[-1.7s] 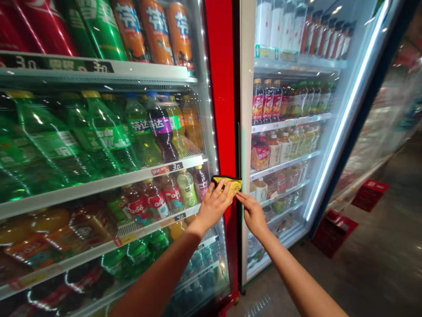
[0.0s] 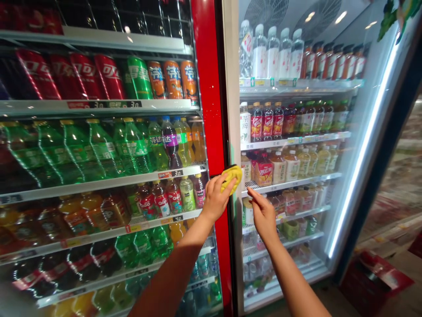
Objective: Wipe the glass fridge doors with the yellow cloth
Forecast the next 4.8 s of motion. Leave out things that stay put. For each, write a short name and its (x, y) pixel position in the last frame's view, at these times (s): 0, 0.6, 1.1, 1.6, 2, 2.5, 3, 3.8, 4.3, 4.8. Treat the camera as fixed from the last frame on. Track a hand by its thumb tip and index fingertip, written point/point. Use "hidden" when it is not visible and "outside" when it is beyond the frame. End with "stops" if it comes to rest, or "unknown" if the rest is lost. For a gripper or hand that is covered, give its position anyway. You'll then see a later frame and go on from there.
yellow cloth with black trim: (231, 178) (249, 160) (247, 160) (275, 167) (275, 169) (277, 172) (287, 179) (364, 205) outside hidden
silver-framed glass fridge door with green handle: (297, 150) (297, 150) (297, 150) (297, 150) (297, 150) (301, 149) (308, 154) (342, 170) (403, 175) outside
left hand: (224, 192)/(234, 179) (246, 172)/(247, 159) (240, 184)/(229, 170) (240, 181)/(226, 172) (234, 176)/(230, 174) (235, 178)/(233, 179) (250, 186)/(241, 194) (328, 256)/(325, 252) outside outside
right hand: (252, 201)/(245, 188) (251, 179)/(247, 163) (242, 173)/(237, 162) (270, 179)/(267, 167) (270, 181)/(268, 168) (270, 184)/(270, 168) (281, 192)/(280, 178) (353, 217)/(350, 193) outside unknown

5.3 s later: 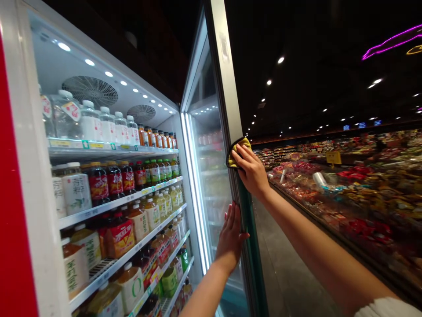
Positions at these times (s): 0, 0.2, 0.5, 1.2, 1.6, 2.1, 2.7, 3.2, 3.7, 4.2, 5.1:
yellow cloth with black trim: (238, 151) (236, 119) (238, 147) (230, 67) (242, 102) (263, 152) (277, 152) (285, 152) (286, 152) (263, 137) (261, 123)
silver-framed glass fridge door with green handle: (218, 198) (215, 197) (214, 197) (212, 196) (217, 195) (228, 195) (235, 189) (232, 178) (229, 177) (231, 176) (230, 170)
left hand: (245, 231)/(237, 206) (243, 230)/(237, 206) (245, 231)/(238, 207) (242, 227)/(240, 206) (249, 222)/(248, 202) (268, 216)/(260, 194) (273, 208)/(276, 193) (266, 184)/(266, 172) (253, 171)/(255, 162) (255, 171)/(256, 162) (247, 145)/(248, 137)
right hand: (240, 165)/(227, 150) (235, 134)/(227, 119) (236, 163)/(229, 143) (221, 83)/(222, 63) (234, 117)/(234, 99) (257, 164)/(255, 146) (273, 158)/(272, 144) (282, 155)/(281, 145) (285, 154)/(285, 147) (259, 129)/(265, 129) (260, 128)/(259, 122)

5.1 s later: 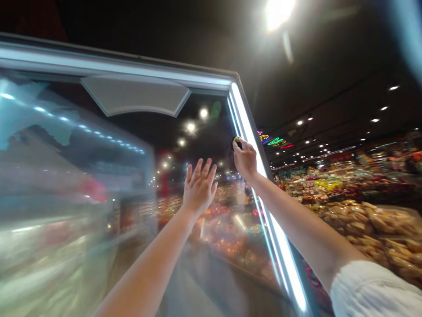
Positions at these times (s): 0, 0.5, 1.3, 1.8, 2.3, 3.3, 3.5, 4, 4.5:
yellow cloth with black trim: (237, 144) (240, 140) (228, 161) (248, 136) (257, 153) (235, 161) (237, 139) (231, 131) (227, 135)
silver-framed glass fridge door with green handle: (145, 260) (146, 252) (151, 252) (157, 243) (165, 241) (149, 255) (146, 261) (148, 264) (162, 274)
left hand: (216, 182)/(217, 167) (215, 183)/(214, 167) (217, 182)/(216, 166) (244, 187)/(244, 171) (246, 197)/(248, 178) (229, 203)/(230, 184) (219, 200)/(219, 181) (214, 194)/(213, 175) (204, 187)/(202, 170)
right hand: (236, 153)/(231, 144) (238, 148)/(236, 136) (236, 167)/(224, 165) (252, 143)/(245, 139) (260, 162)/(252, 155) (238, 169)/(229, 162) (235, 147)/(230, 140) (233, 139)/(227, 133) (228, 141)/(223, 135)

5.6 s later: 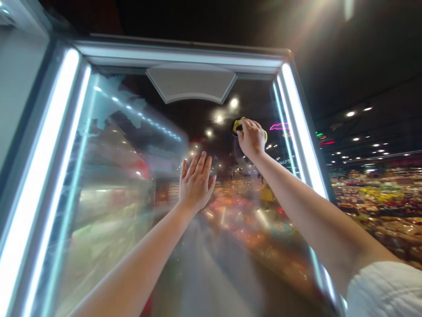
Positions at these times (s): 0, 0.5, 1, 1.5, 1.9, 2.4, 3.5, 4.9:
yellow cloth with black trim: (241, 127) (233, 124) (214, 129) (202, 131) (175, 164) (150, 170) (131, 161) (64, 181)
silver-framed glass fridge door with green handle: (190, 255) (181, 264) (176, 273) (170, 285) (168, 296) (167, 306) (155, 314) (143, 309)
left hand: (214, 176)/(212, 155) (203, 178)/(201, 159) (182, 181)/(181, 162) (152, 192)/(151, 171) (143, 200)/(140, 178) (136, 210)/(128, 184) (119, 226)/(106, 196) (85, 232)/(71, 205)
right hand: (240, 131)/(236, 123) (232, 131)/(227, 125) (215, 136)/(210, 130) (201, 139)/(196, 132) (178, 172)/(171, 168) (153, 177)/(147, 174) (129, 167)/(128, 163) (54, 191)/(50, 190)

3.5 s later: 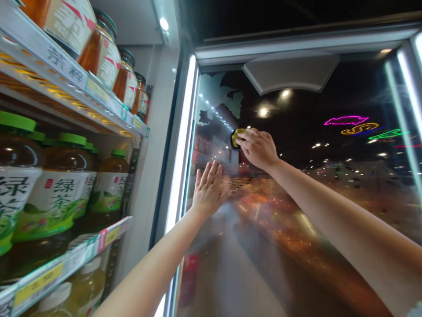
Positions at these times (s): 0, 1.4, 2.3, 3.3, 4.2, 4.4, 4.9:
yellow cloth with black trim: (239, 138) (193, 150) (248, 118) (193, 141) (222, 142) (224, 162) (249, 161)
silver-framed glass fridge door with green handle: (284, 260) (268, 254) (281, 249) (273, 257) (292, 269) (297, 275) (306, 279)
left hand: (230, 190)/(221, 165) (207, 189)/(198, 168) (215, 170)/(207, 153) (208, 186)/(198, 167) (213, 182)/(202, 165) (219, 183)/(209, 164) (237, 181)/(227, 162)
right hand: (240, 143)/(233, 141) (191, 156)/(184, 156) (250, 127)/(244, 117) (193, 146)/(189, 145) (225, 150)/(218, 145) (230, 170)/(221, 164) (255, 170)/(244, 163)

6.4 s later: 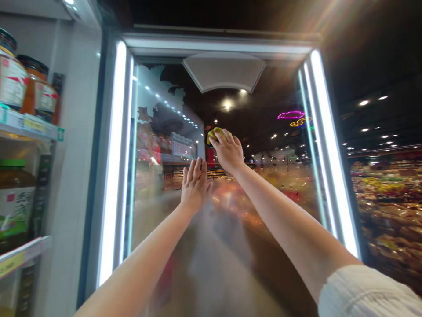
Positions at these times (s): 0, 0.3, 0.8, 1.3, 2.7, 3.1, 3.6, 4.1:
yellow cloth with black trim: (214, 137) (252, 145) (276, 147) (295, 146) (314, 136) (318, 167) (315, 171) (311, 173)
silver-framed glass fridge door with green handle: (223, 242) (224, 234) (228, 222) (227, 211) (247, 198) (249, 199) (242, 201) (239, 204)
left hand: (210, 182)/(206, 161) (222, 178)/(217, 159) (240, 178)/(235, 159) (257, 180)/(254, 162) (281, 180)/(280, 160) (280, 189)/(280, 169) (275, 194)/(274, 173) (266, 199)/(264, 178)
right hand: (217, 146)/(208, 138) (248, 158)/(245, 145) (274, 156)/(267, 148) (291, 157)/(287, 148) (312, 145)/(309, 136) (317, 175)/(311, 166) (314, 180)/(307, 171) (313, 181)/(304, 174)

